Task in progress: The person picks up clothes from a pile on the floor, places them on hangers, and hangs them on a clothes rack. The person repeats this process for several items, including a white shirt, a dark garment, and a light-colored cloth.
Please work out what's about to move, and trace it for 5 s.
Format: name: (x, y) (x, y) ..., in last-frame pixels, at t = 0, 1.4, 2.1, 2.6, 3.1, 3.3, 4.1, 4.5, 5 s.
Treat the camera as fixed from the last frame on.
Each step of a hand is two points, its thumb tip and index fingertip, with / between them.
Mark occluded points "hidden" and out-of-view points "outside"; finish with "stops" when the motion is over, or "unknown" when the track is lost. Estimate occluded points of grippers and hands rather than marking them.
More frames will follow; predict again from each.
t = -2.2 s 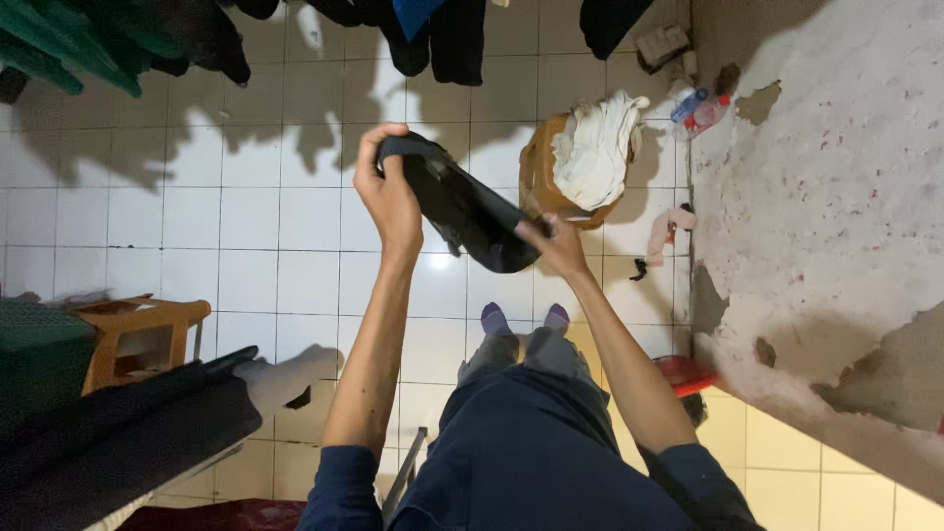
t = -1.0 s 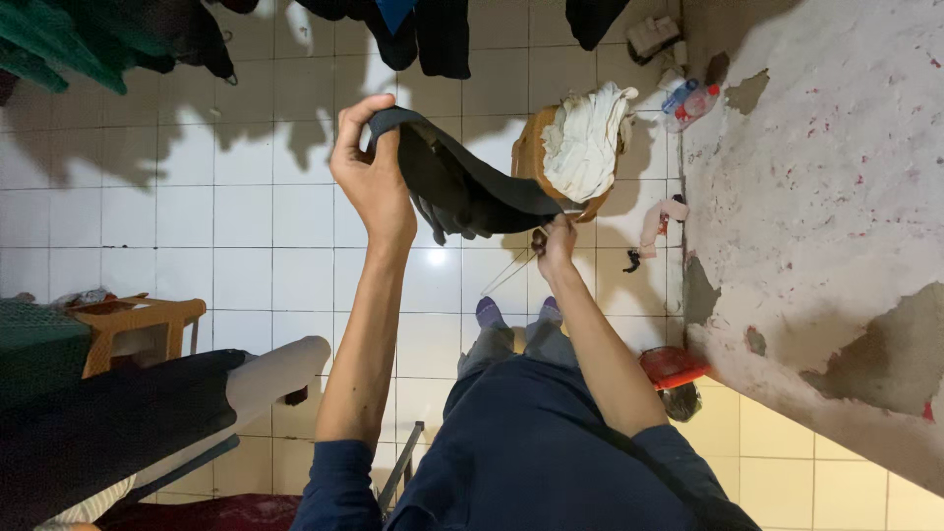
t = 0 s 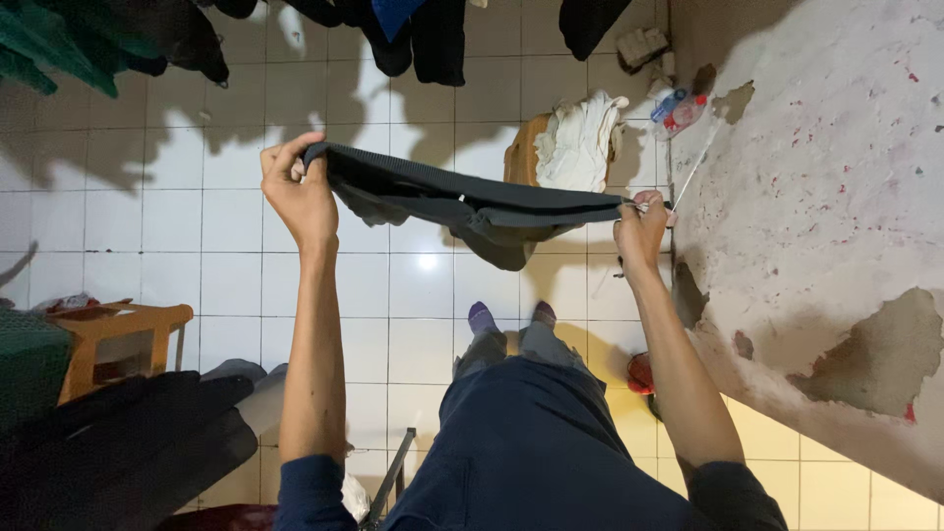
dark grey shorts: (469, 204) (476, 206) (472, 209) (499, 213) (505, 218) (509, 209) (481, 187) (501, 213) (511, 236)
thin wire hanger: (681, 192) (620, 180) (629, 195) (490, 142) (490, 139) (505, 118) (542, 103) (549, 145) (565, 237)
left hand: (321, 154)/(325, 136) (321, 189)/(336, 164) (328, 159)/(313, 130) (499, 168)/(493, 156) (513, 196)/(502, 173) (516, 232)/(508, 172) (420, 176)/(404, 136) (455, 169)/(453, 153) (502, 190)/(483, 165)
right hand: (622, 208)/(633, 201) (623, 230)/(618, 199) (622, 216)/(618, 202) (534, 196)/(526, 171) (528, 197)/(530, 182) (536, 188)/(542, 178) (572, 184)/(584, 184) (576, 206)/(586, 201) (540, 261)/(551, 236)

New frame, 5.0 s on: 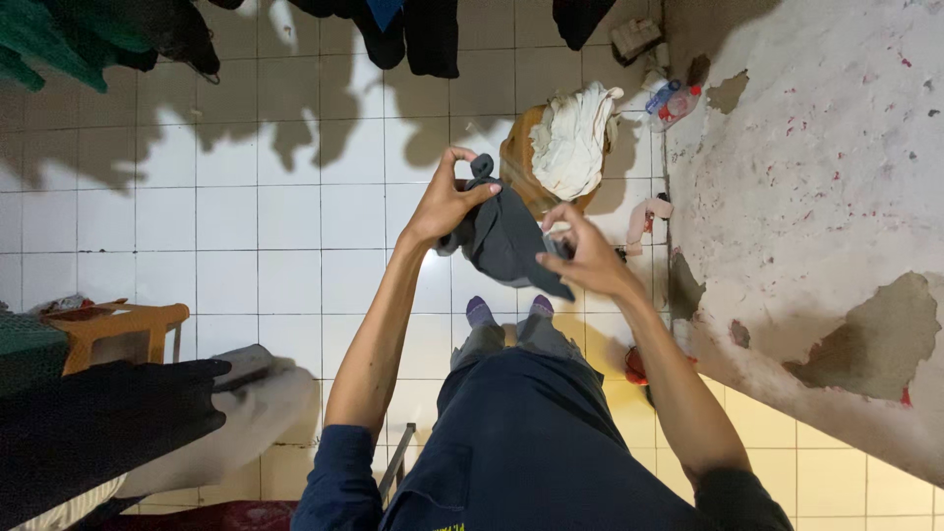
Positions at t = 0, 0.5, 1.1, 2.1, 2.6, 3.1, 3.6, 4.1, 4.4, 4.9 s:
dark grey shorts: (504, 233) (500, 248) (490, 225) (503, 218) (506, 214) (501, 201) (536, 204) (527, 211) (473, 237) (504, 199)
thin wire hanger: (558, 233) (493, 188) (473, 207) (464, 199) (460, 200) (473, 207) (460, 221) (460, 194) (478, 190) (483, 181)
left hand: (494, 187)/(474, 163) (487, 194)/(466, 163) (469, 161)/(458, 168) (496, 171)/(481, 164) (454, 190)/(475, 186) (475, 204)/(485, 197) (456, 216)/(467, 209) (467, 193)/(472, 189) (477, 177)/(473, 174) (465, 190)/(446, 176)
right hand: (533, 257)/(544, 232) (533, 266)/(527, 240) (537, 240)/(522, 214) (530, 204)/(526, 187) (531, 200)/(522, 202) (513, 208)/(511, 207) (606, 169)/(600, 166) (623, 176)/(618, 175) (520, 224)/(503, 230) (531, 210)/(535, 222)

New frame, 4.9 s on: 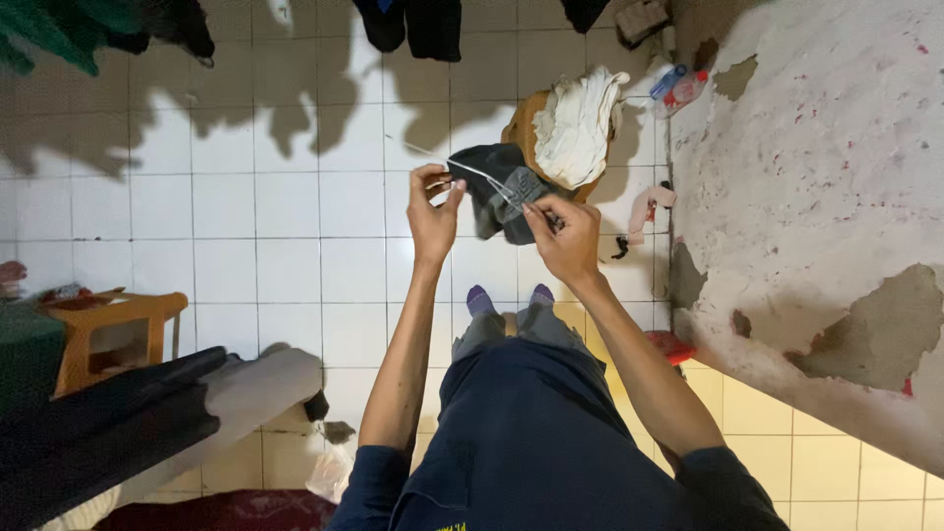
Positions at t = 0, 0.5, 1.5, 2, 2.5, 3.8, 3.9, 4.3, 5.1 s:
dark grey shorts: (501, 192) (501, 209) (509, 203) (524, 190) (532, 156) (924, 35) outside outside outside
thin wire hanger: (479, 174) (510, 165) (515, 152) (523, 141) (549, 128) outside outside outside hidden
left hand: (462, 183)/(442, 169) (448, 165)/(440, 168) (468, 169)/(458, 175) (497, 175)/(496, 164) (573, 196)/(578, 178) outside outside outside unknown
right hand: (530, 203)/(534, 215) (569, 203)/(565, 209) (572, 205)/(567, 220) (563, 203)/(556, 213) (569, 229)/(562, 218) (934, 191)/(934, 158) outside outside unknown

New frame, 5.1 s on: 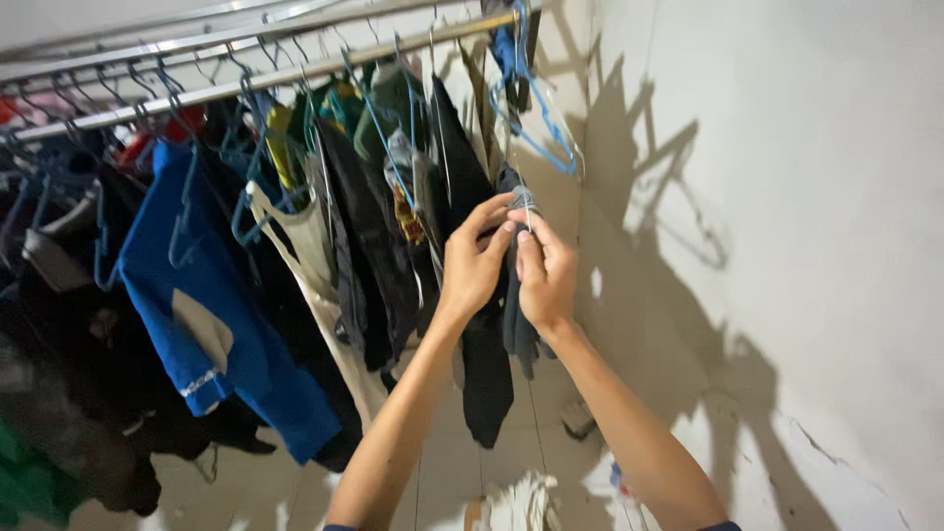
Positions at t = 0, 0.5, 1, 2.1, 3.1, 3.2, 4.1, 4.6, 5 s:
dark grey shorts: (516, 280) (498, 234) (490, 222) (492, 232) (478, 220) (478, 220) (478, 220) hidden hidden
thin wire hanger: (519, 184) (485, 115) (456, 80) (461, 72) (442, 49) (442, 49) hidden hidden hidden
thin wire hanger: (568, 145) (568, 145) (568, 145) (568, 145) (500, 41) (499, 44) (493, 265) (488, 352) (442, 422)
left hand: (512, 225)/(510, 197) (455, 157)/(445, 133) (456, 127)/(434, 119) (441, 105)/(446, 62) (461, 125)/(469, 110) (459, 127)/(467, 113) (460, 290)/(467, 267) (430, 388)/(439, 369) (411, 444)/(422, 421)
right hand: (523, 232)/(512, 214) (485, 150)/(472, 138) (454, 112)/(445, 103) (465, 121)/(472, 108) (503, 48)/(502, 56) (502, 49)/(499, 61) (508, 321)/(499, 319) (491, 428)/(482, 424) (437, 510)/(431, 500)

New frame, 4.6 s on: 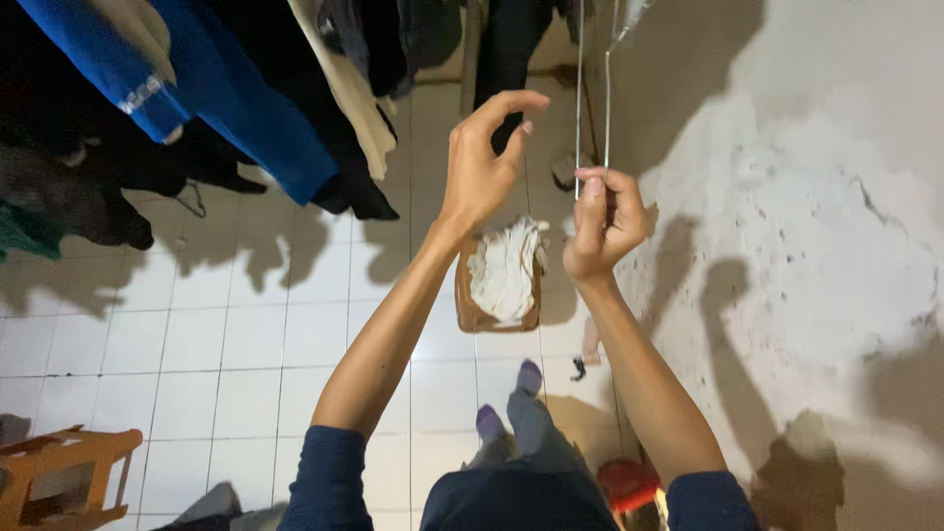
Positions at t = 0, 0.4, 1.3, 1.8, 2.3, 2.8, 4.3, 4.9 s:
thin wire hanger: (602, 89) (513, 189) (484, 241) (482, 260) (523, 263) (538, 276) (514, 291) (503, 277)
white garment: (504, 271) (504, 271) (504, 271) (504, 271) (504, 271) (504, 271) (489, 260) (487, 246)
left hand: (524, 127)/(540, 100) (497, 193)/(510, 169) (464, 292)/(467, 276) (467, 299)/(467, 291) (498, 300)/(497, 295) (517, 303)/(519, 296) (480, 279)/(478, 268) (463, 273)/(450, 258)
right hand: (597, 182)/(583, 179) (519, 265)/(510, 256) (451, 336)/(458, 312) (466, 330)/(475, 306) (499, 290)/(511, 266) (516, 275)/(512, 275) (505, 292)/(509, 292) (509, 256)/(504, 257)

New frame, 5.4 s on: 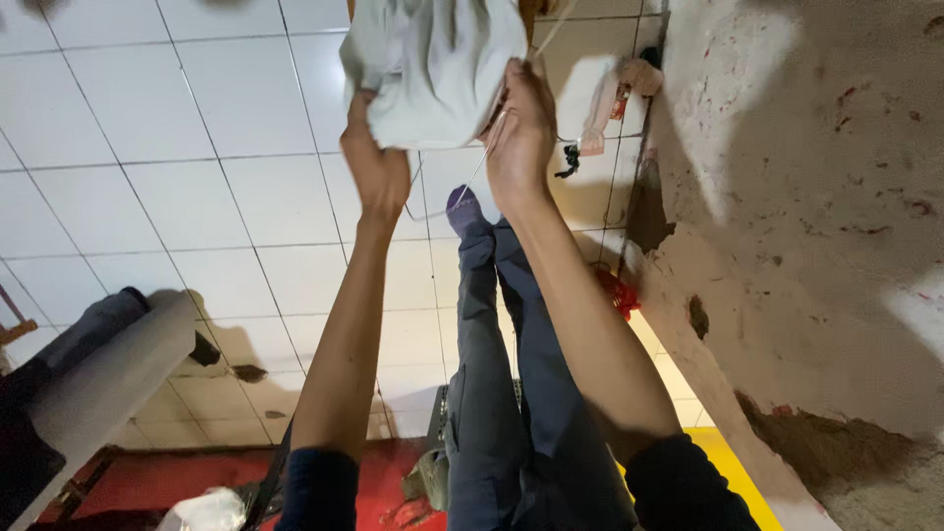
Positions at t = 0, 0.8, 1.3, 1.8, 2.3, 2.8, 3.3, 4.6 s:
thin wire hanger: (494, 140) (495, 189) (485, 254) (537, 318) (687, 483) outside outside outside
white garment: (434, 71) (406, 129) (429, 167) (434, 275) (550, 422) outside outside outside
left hand: (393, 126)/(383, 86) (341, 145)/(361, 115) (402, 212)/(417, 206) (407, 275)/(430, 253) (516, 382)/(489, 387) outside outside outside
right hand: (518, 70)/(499, 48) (490, 161)/(468, 154) (446, 261)/(463, 243) (494, 315)/(508, 299) (625, 485)/(650, 467) outside outside outside

